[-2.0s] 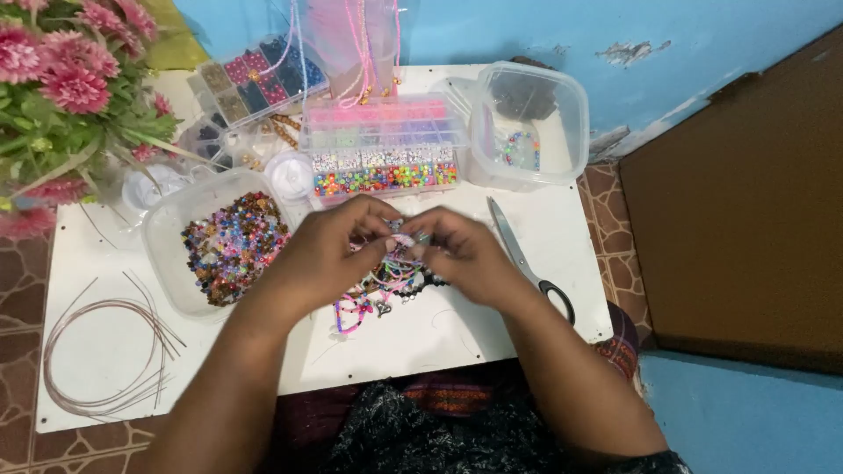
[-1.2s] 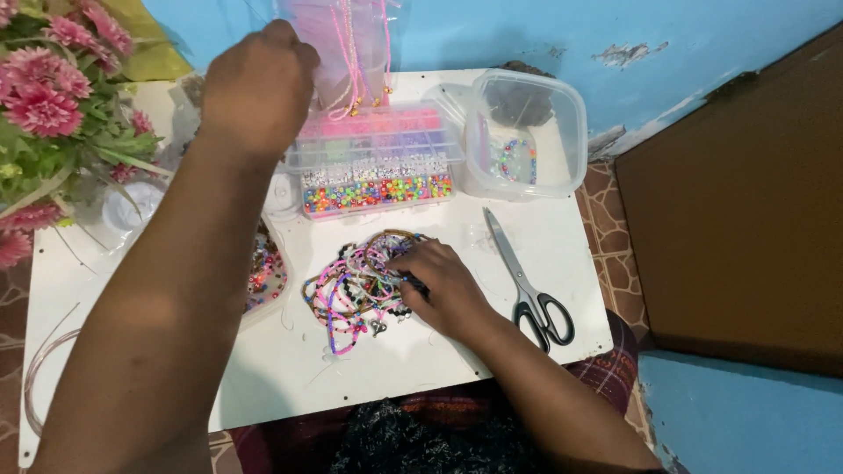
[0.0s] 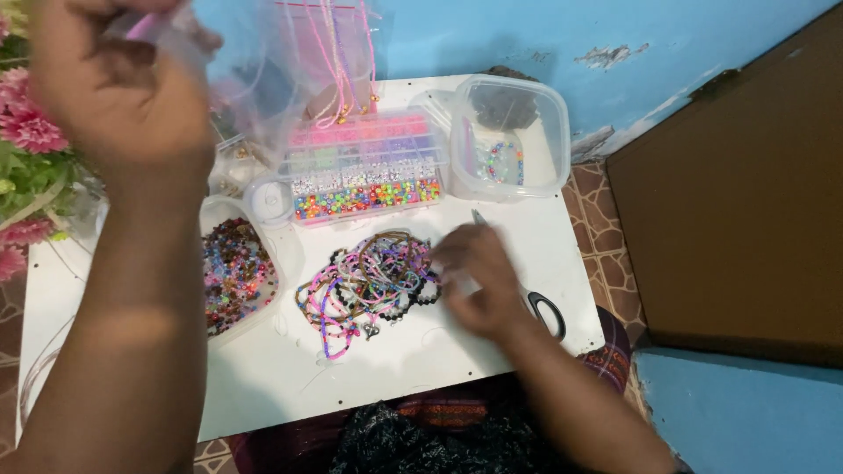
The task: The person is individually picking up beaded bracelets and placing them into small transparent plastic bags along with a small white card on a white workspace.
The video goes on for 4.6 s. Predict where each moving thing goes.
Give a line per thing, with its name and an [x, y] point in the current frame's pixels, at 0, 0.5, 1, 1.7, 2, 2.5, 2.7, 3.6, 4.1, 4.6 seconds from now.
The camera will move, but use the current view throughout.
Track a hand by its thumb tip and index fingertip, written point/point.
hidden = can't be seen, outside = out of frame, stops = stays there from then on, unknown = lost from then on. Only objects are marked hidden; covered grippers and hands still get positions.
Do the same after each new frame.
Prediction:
clear zip bag with pink seal: [230, 79] [324, 257] [387, 287] [398, 262] [409, 285] [390, 308] [379, 313] [394, 280] [393, 274] [389, 283]
left hand: [174, 22]/[158, 9] [279, 201]/[280, 188] [371, 266]/[383, 253] [382, 257]/[387, 242] [406, 287]/[406, 266] [376, 304]/[376, 300] [368, 304]/[376, 303] [394, 301]/[391, 295] [384, 297]/[382, 294] [358, 288]/[354, 294]
right hand: [450, 273]/[443, 282] [553, 205]/[542, 189] [508, 209]/[507, 197] [451, 234]/[444, 203] [418, 277]/[415, 271] [407, 286]/[406, 284] [397, 287]/[396, 283] [404, 285]/[394, 288] [400, 285]/[392, 283] [412, 279]/[415, 279]

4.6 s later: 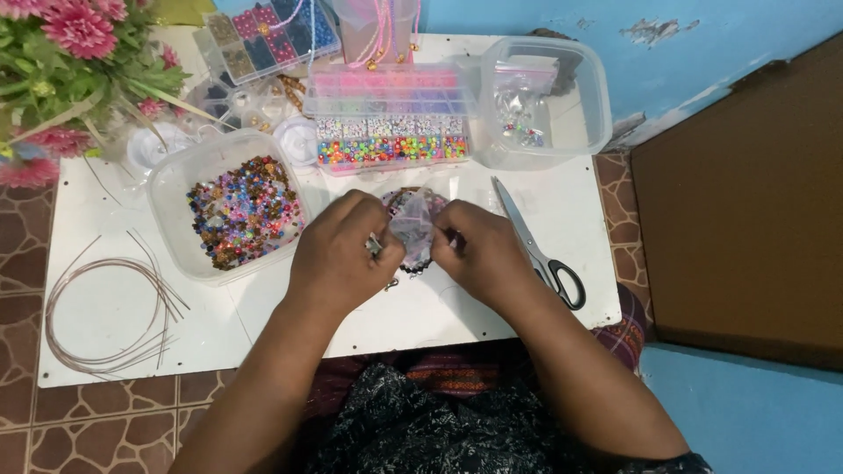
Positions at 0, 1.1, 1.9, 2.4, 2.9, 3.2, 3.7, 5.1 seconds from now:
clear zip bag with pink seal: [414, 230] [402, 242] [391, 274] [403, 266] [359, 238] [354, 235] [378, 228] [410, 224]
brown beaded bracelet: hidden hidden hidden hidden [413, 200] [412, 200] [428, 179] [423, 188]
left hand: [383, 230]/[379, 235] [423, 273]/[433, 176] [410, 223]/[423, 235] [427, 279]/[445, 199] [374, 206]/[378, 150] [353, 211]/[358, 153] [403, 246]/[364, 162] [443, 229]/[396, 164]
right hand: [435, 231]/[439, 231] [426, 244]/[410, 246] [449, 283]/[420, 287] [422, 279]/[414, 298] [438, 200]/[426, 189] [421, 248]/[412, 231] [452, 181]/[446, 176] [458, 201]/[456, 196]

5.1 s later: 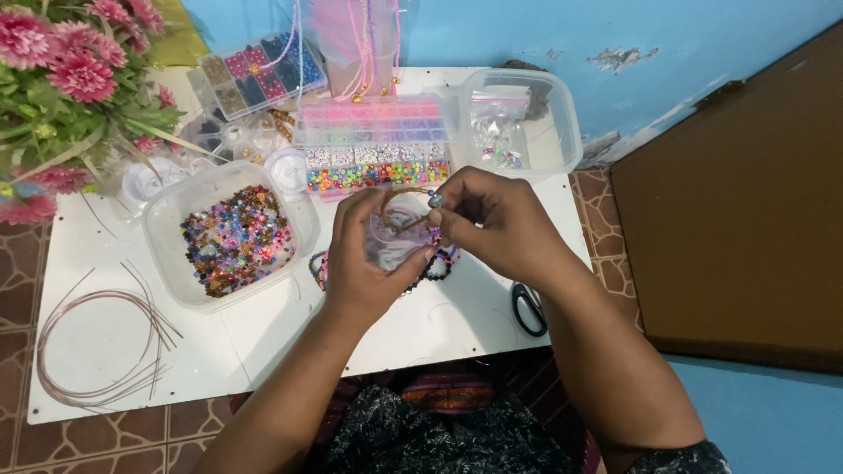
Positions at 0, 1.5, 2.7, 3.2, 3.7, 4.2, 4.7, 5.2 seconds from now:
clear zip bag with pink seal: [398, 244] [408, 252] [413, 243] [411, 253] [408, 258] [409, 249] [427, 240] [521, 116]
brown beaded bracelet: [408, 209] [412, 257] [425, 262] [416, 270] [410, 274] [409, 263] [429, 260] [512, 133]
left hand: [430, 248]/[383, 188] [392, 215]/[408, 214] [403, 223]/[411, 214] [418, 223]/[421, 219] [427, 223]/[422, 217] [393, 210]/[396, 212] [413, 229]/[413, 211] [501, 83]/[502, 78]
right hand: [442, 220]/[440, 216] [432, 218]/[430, 225] [451, 209]/[443, 183] [436, 219]/[436, 217] [431, 226]/[433, 229] [437, 218]/[443, 223] [466, 203]/[465, 206] [577, 81]/[572, 87]

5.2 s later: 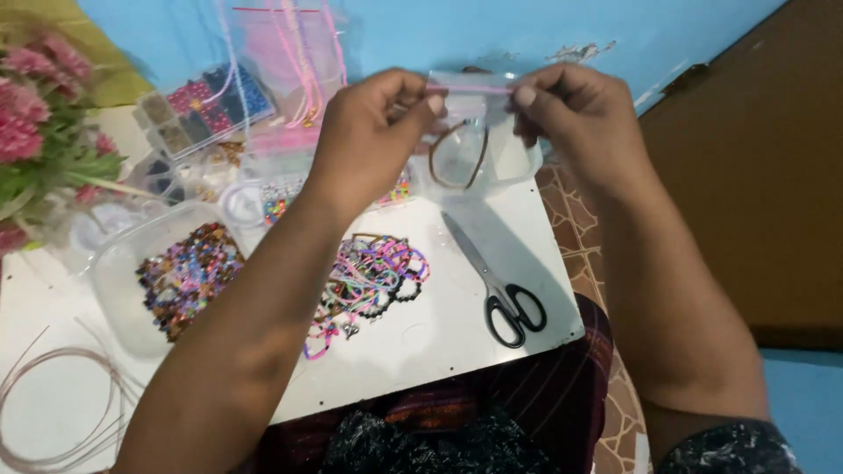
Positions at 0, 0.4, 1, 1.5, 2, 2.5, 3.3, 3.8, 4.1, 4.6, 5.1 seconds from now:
clear zip bag with pink seal: hidden hidden hidden hidden hidden hidden [288, 63] [289, 60] [289, 61] [280, 56] [278, 49]
left hand: [440, 104]/[442, 99] [452, 97]/[454, 88] [445, 112]/[454, 83] [363, 115]/[378, 98] [257, 91]/[269, 38] [274, 100]/[262, 66] [276, 51]/[273, 52] [281, 59]/[274, 36] [258, 34]/[263, 49] [243, 30]/[242, 17] [249, 9]/[248, 3]
right hand: [519, 95]/[514, 102] [522, 83]/[518, 86] [491, 106]/[488, 102] [490, 102]/[480, 88] [334, 107]/[304, 79] [303, 82]/[301, 75] [311, 66]/[314, 51] [309, 42]/[312, 44] [307, 45]/[308, 46] [304, 23]/[302, 28] [296, 16]/[298, 24]

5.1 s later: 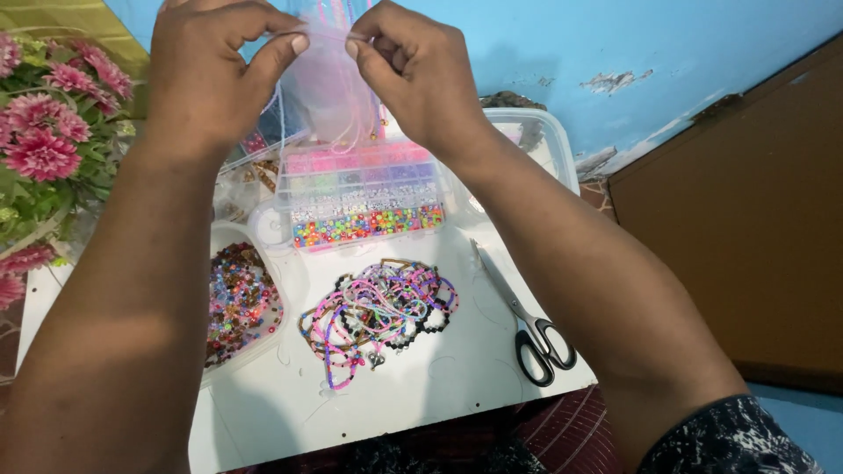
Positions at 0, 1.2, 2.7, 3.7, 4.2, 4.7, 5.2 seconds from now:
clear zip bag with pink seal: [329, 79] [437, 330] [415, 342] [421, 361] [417, 347] [422, 352] [429, 384]
left hand: [303, 36]/[301, 30] [431, 311]/[425, 303] [416, 370]/[415, 360] [418, 355]/[412, 377] [399, 338]/[380, 357] [394, 325]/[401, 304] [400, 325]/[400, 343]
right hand: [353, 48]/[354, 56] [472, 271]/[471, 270] [422, 363]/[424, 356] [428, 352]/[430, 363] [439, 346]/[428, 341] [444, 347]/[443, 355] [442, 360]/[445, 361]

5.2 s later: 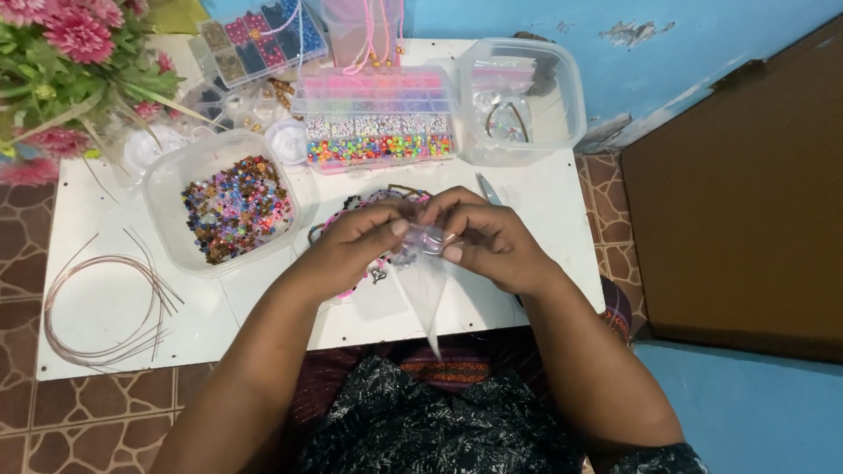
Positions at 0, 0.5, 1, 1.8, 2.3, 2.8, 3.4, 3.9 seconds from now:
clear zip bag with pink seal: [425, 276] [414, 263] [421, 230] [350, 247] [323, 261] [342, 272] [350, 271] [378, 245]
white beaded bracelet with charm: hidden hidden hidden hidden hidden [424, 193] [426, 192] [443, 163]
left hand: [402, 225]/[401, 246] [428, 282]/[399, 173] [389, 258]/[394, 233] [346, 221]/[369, 185] [305, 231]/[339, 192] [332, 243]/[362, 206] [340, 247]/[367, 203] [385, 236]/[396, 192]
right hand: [439, 248]/[441, 252] [424, 233]/[422, 235] [451, 205]/[446, 206] [415, 212]/[410, 203] [421, 240]/[423, 233] [430, 178]/[426, 180] [435, 162]/[432, 160] [444, 120]/[451, 122]

